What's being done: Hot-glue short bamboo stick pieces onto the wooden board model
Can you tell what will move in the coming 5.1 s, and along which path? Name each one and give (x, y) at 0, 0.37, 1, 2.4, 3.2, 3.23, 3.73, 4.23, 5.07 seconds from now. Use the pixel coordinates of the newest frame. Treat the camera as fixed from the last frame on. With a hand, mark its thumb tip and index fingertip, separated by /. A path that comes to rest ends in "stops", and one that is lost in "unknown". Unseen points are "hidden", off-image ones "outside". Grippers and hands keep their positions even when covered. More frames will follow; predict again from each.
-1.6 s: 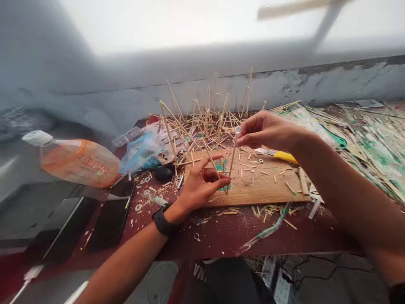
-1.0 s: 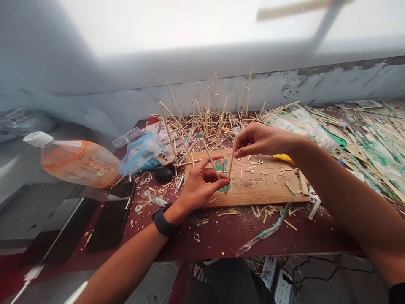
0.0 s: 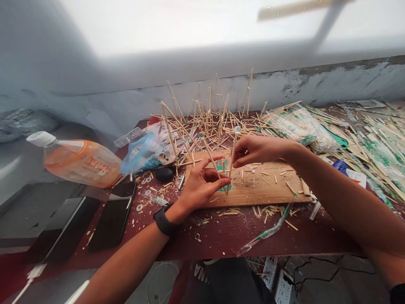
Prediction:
left hand: (233, 180)/(223, 159) (233, 181)/(224, 159) (233, 180)/(223, 158) (233, 181)/(224, 159) (234, 182)/(223, 159) (234, 183)/(223, 159) (234, 185)/(224, 161) (234, 191)/(230, 164) (225, 175)/(228, 165)
right hand: (231, 169)/(237, 170) (231, 172)/(237, 173) (242, 144)/(245, 145) (229, 149)/(234, 152) (261, 111)/(263, 112) (258, 117)/(258, 119) (236, 173)/(226, 178) (230, 171)/(229, 176) (235, 163)/(240, 177)

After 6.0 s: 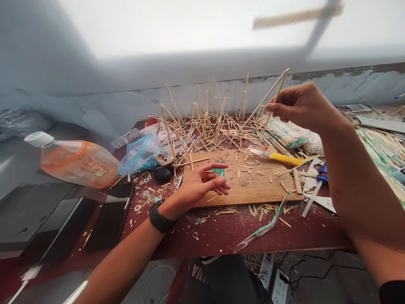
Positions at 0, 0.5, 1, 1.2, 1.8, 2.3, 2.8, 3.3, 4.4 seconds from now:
A-shaped bamboo stick frame with washers: (269, 101) (260, 104) (257, 103) (257, 102) (241, 128) (229, 139) (235, 157) (236, 161) (235, 163)
left hand: (232, 180)/(229, 169) (233, 181)/(231, 172) (235, 184)/(233, 174) (233, 182)/(231, 173) (229, 143)/(220, 125) (229, 142)/(216, 126) (235, 159)/(222, 142) (237, 163)/(224, 147) (239, 165)/(225, 148)
right hand: (262, 109)/(275, 116) (257, 104)/(263, 109) (253, 102)/(260, 108) (255, 102)/(261, 108) (238, 134)/(257, 138) (231, 144)/(240, 146) (235, 160)/(245, 163) (237, 160)/(245, 165) (238, 161)/(243, 167)

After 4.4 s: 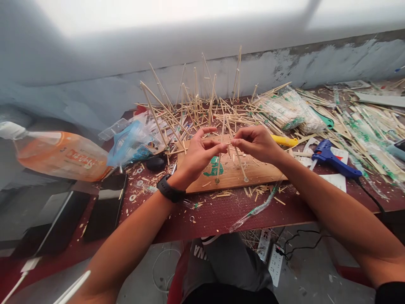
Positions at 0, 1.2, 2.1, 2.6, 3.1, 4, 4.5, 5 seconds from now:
A-shaped bamboo stick frame with washers: (228, 145) (228, 145) (228, 147) (230, 149) (233, 153) (256, 84) (240, 82) (258, 66)
left hand: (231, 147)/(217, 131) (223, 140)/(212, 130) (226, 141)/(212, 132) (229, 144)/(214, 132) (232, 148)/(218, 134) (222, 139)/(216, 135) (229, 145)/(222, 139) (230, 147)/(225, 142)
right hand: (231, 143)/(237, 149) (230, 140)/(238, 149) (226, 143)/(237, 151) (228, 138)/(240, 152) (230, 133)/(231, 143) (251, 61)/(262, 68) (240, 77)/(245, 80) (260, 51)/(263, 53)

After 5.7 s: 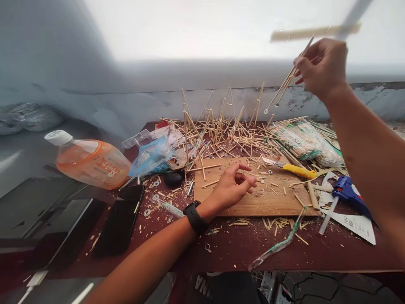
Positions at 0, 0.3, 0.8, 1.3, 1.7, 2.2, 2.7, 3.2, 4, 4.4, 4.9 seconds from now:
A-shaped bamboo stick frame with washers: (287, 80) (293, 50) (240, 75) (211, 108) (205, 120) stops
left hand: (257, 178)/(252, 173) (257, 181)/(253, 174) (260, 184)/(255, 178) (261, 187)/(257, 180) (262, 188)/(258, 181) stops
right hand: (291, 65)/(298, 65) (301, 16)/(318, 17) (243, 52)/(260, 52) (205, 101)/(216, 98) (200, 113)/(209, 111) (201, 116)/(211, 113) stops

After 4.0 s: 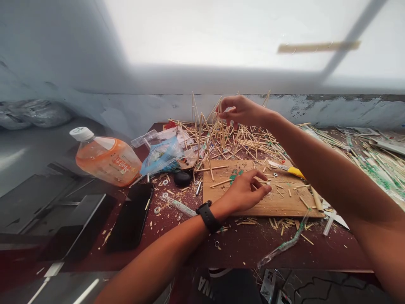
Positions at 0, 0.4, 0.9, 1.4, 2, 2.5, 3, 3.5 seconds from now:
A-shaped bamboo stick frame with washers: (217, 124) (217, 124) (217, 124) (217, 123) (217, 124) (217, 123) (229, 125) (229, 125)
right hand: (214, 119)/(222, 117) (214, 119)/(223, 118) (214, 120)/(223, 118) (214, 119)/(221, 117) (214, 119)/(222, 117) (215, 119)/(221, 116) (220, 113)/(217, 95) (283, 92)/(284, 78)

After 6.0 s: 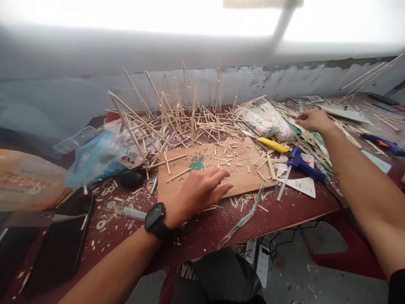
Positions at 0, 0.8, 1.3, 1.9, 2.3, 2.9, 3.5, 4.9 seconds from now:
chopsticks in clear green-printed wrapper: hidden hidden hidden hidden (324, 76) (216, 154) (210, 161) (216, 172)
left hand: (230, 183)/(227, 179) (230, 181)/(226, 179) (232, 181)/(227, 181) (231, 184)/(228, 181) (213, 162)/(213, 156) (189, 163)/(188, 153) (181, 164)/(176, 154) (196, 177)/(197, 161)

